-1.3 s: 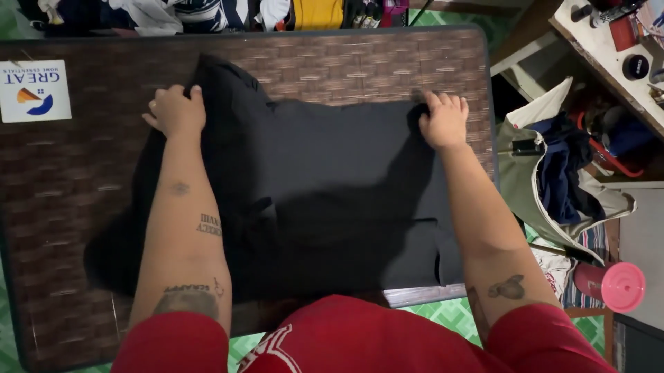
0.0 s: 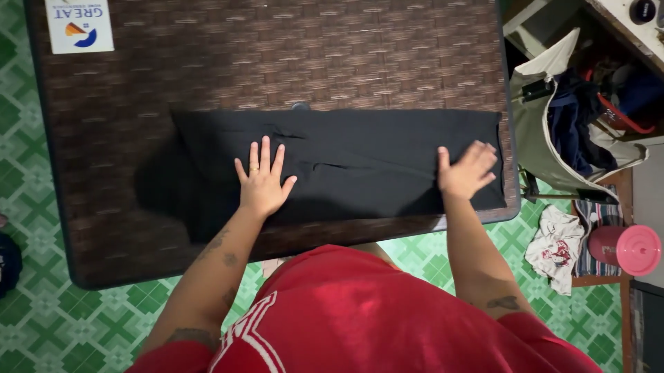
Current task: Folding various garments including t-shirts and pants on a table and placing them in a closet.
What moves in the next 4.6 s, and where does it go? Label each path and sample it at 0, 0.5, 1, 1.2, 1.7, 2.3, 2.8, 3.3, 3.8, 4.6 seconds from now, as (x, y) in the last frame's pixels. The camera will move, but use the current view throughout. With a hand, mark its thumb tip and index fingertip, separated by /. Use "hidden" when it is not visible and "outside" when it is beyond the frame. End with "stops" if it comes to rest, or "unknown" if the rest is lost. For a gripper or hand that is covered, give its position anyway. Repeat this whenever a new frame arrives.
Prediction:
black buttoned shirt: (327, 168) (322, 162) (280, 165) (278, 167) (360, 157) (331, 162) (327, 158) (339, 179) (347, 158) (338, 161)
left hand: (293, 179)/(282, 147) (303, 171)/(293, 138) (310, 147)/(300, 145) (306, 145)/(304, 141) (263, 159)/(274, 154) (297, 137)/(292, 129) (284, 185)/(288, 173) (291, 155)/(277, 157) (297, 156)/(285, 143) (309, 143)/(289, 126)
right hand: (440, 148)/(477, 141) (456, 125)/(471, 123) (381, 131)/(392, 120) (371, 161)/(390, 156) (447, 132)/(456, 122) (308, 224)/(305, 208) (357, 201)/(355, 194) (381, 157)/(387, 161) (401, 148)/(404, 145) (380, 142)/(388, 129)

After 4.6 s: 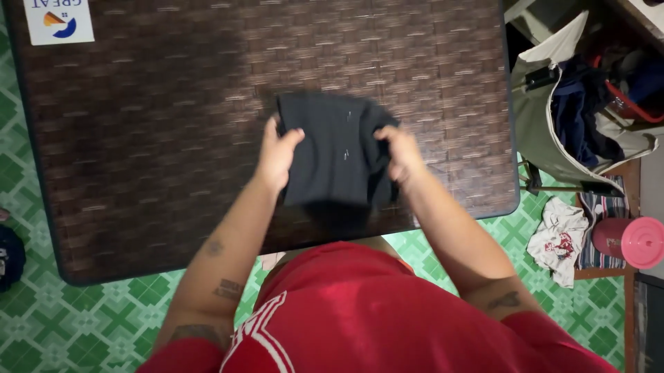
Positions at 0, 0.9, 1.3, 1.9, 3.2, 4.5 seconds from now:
black buttoned shirt: (335, 150) (318, 124) (227, 54) (225, 42) (400, 139) (400, 139)
dark slate-navy garment: hidden hidden hidden hidden (628, 155) (584, 135)
left hand: (306, 132)/(286, 116) (298, 146)/(277, 138) (214, 79)/(182, 66) (264, 101)/(240, 66) (580, 193)/(583, 156) (545, 175)/(566, 149)
right hand: (379, 132)/(388, 118) (357, 142)/(371, 139) (289, 60)/(300, 39) (285, 102)/(293, 68) (584, 196)/(605, 177) (550, 180)/(548, 180)

